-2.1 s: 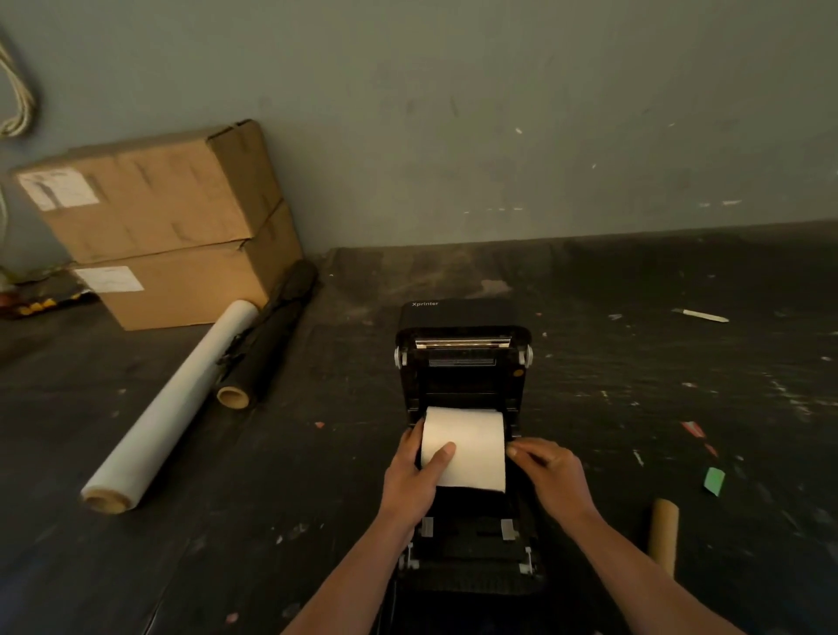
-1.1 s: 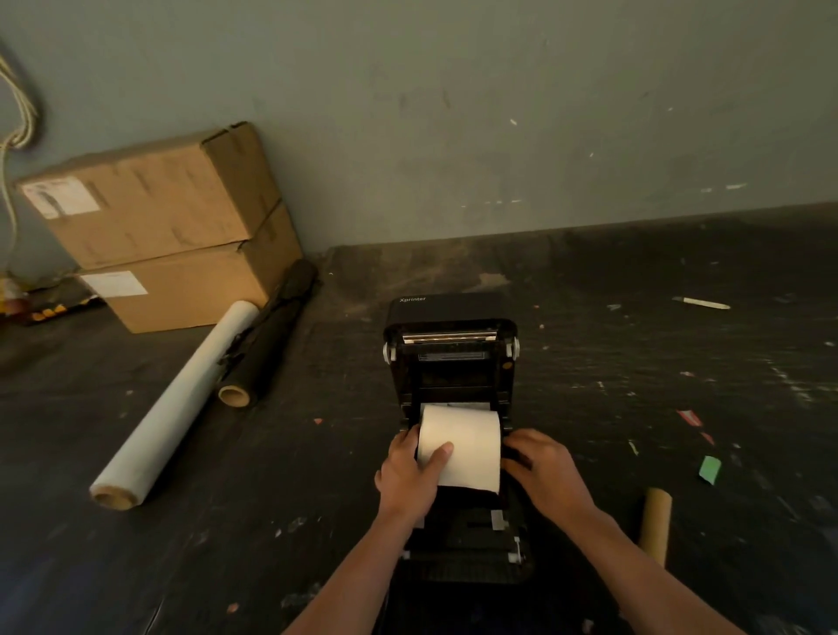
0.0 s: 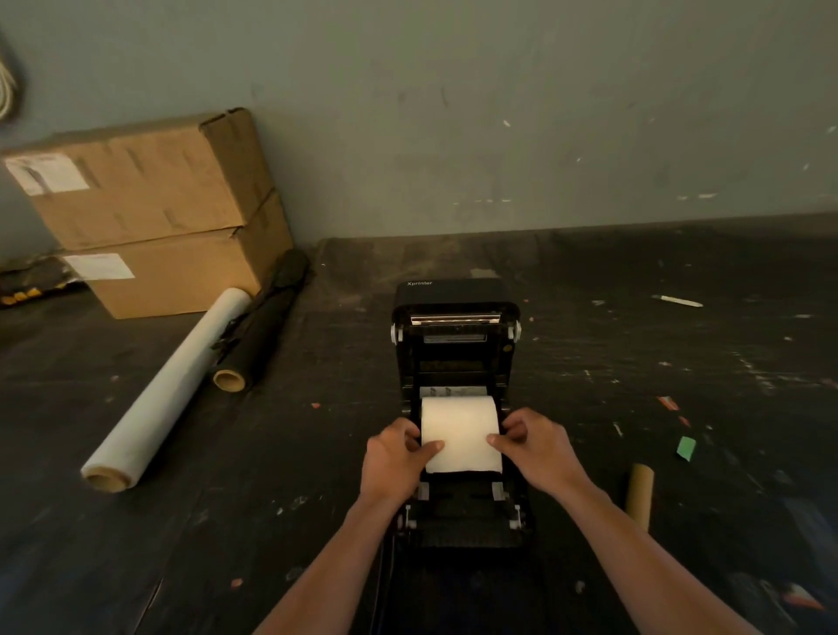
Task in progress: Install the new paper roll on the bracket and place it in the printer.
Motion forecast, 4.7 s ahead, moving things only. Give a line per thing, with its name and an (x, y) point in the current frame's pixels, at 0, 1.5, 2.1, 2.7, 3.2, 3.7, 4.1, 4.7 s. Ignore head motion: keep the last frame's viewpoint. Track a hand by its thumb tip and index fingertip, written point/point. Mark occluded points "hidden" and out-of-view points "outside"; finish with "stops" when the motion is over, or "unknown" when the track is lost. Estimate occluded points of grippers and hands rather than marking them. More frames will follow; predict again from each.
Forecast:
left hand: (441, 440)/(423, 435) (428, 465)/(426, 467) (431, 472)/(426, 478) (432, 474)/(427, 473) (428, 474)/(423, 481) (433, 471)/(428, 472) (435, 477)/(419, 481) (436, 474)/(421, 482)
right hand: (489, 434)/(500, 419) (492, 465)/(490, 475) (491, 469)/(492, 475) (491, 467)/(491, 471) (489, 467)/(489, 471) (490, 471)/(493, 474) stops

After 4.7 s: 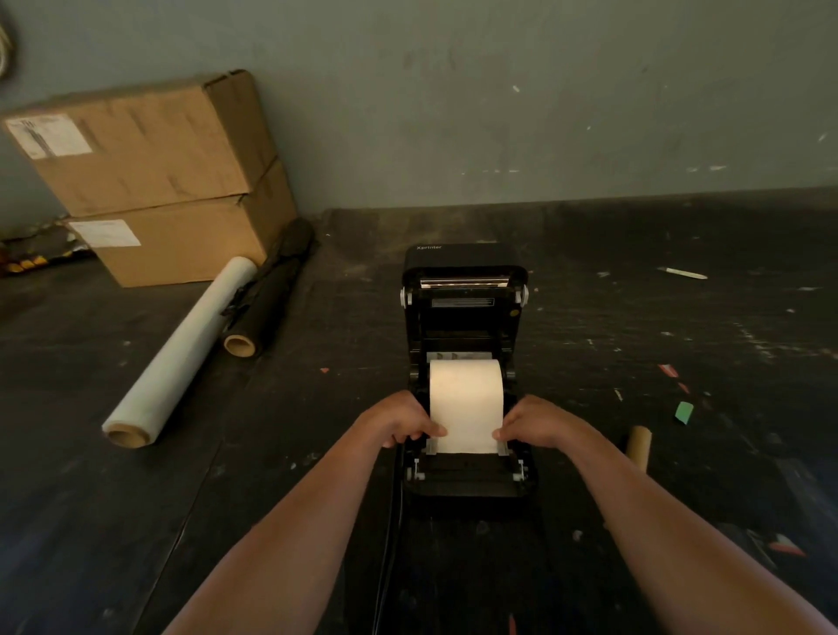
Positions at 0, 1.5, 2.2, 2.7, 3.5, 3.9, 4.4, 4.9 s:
left hand: (443, 431)/(428, 439) (466, 447)/(460, 448) (455, 448)/(458, 441) (458, 445)/(461, 438) (451, 456)/(461, 447) (451, 467)/(456, 454) (441, 508)/(444, 494) (422, 520)/(430, 513)
right hand: (494, 433)/(498, 435) (497, 434)/(507, 437) (480, 450)/(480, 446) (471, 442)/(476, 443) (479, 455)/(481, 452) (482, 467)/(483, 462) (495, 485)/(486, 463) (500, 499)/(488, 474)

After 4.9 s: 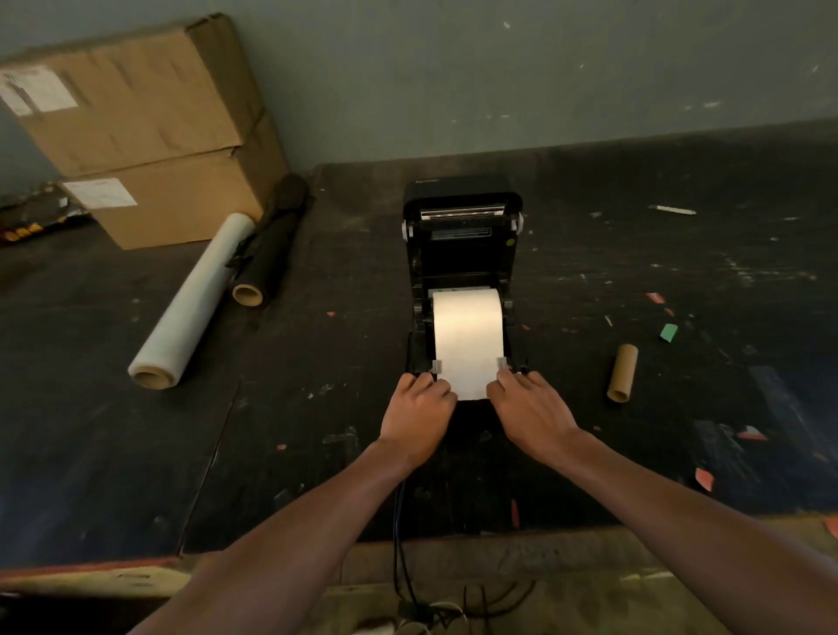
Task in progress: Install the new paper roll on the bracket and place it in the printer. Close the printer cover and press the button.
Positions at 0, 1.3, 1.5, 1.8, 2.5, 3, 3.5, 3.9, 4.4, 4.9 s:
black printer cover: (462, 224) (462, 224) (462, 224) (462, 224) (464, 228) (467, 228) (470, 238) (476, 275) (470, 316) (470, 322)
left hand: (432, 428)/(439, 421) (446, 440)/(450, 435) (449, 447)/(452, 441) (449, 453)/(452, 447) (422, 239)/(414, 237) (435, 194)/(421, 189) (433, 230)/(419, 208) (412, 250)/(421, 261) (431, 345)/(402, 324) (425, 314)/(415, 338)
right hand: (501, 404)/(490, 386) (507, 439)/(496, 421) (509, 446)/(496, 428) (511, 453)/(497, 436) (532, 235)/(535, 227) (498, 184)/(515, 178) (511, 213)/(528, 205) (516, 281)/(532, 252) (513, 347)/(541, 327) (516, 312)/(532, 315)

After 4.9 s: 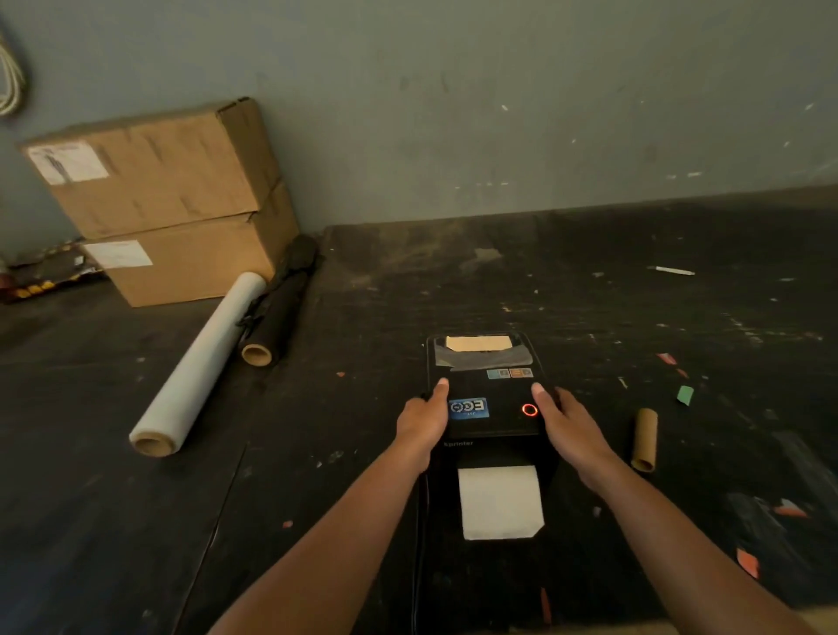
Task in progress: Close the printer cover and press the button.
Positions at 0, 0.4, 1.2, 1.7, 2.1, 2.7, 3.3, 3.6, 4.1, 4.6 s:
right hand: (536, 379)/(550, 380) (541, 396)/(552, 396) stops

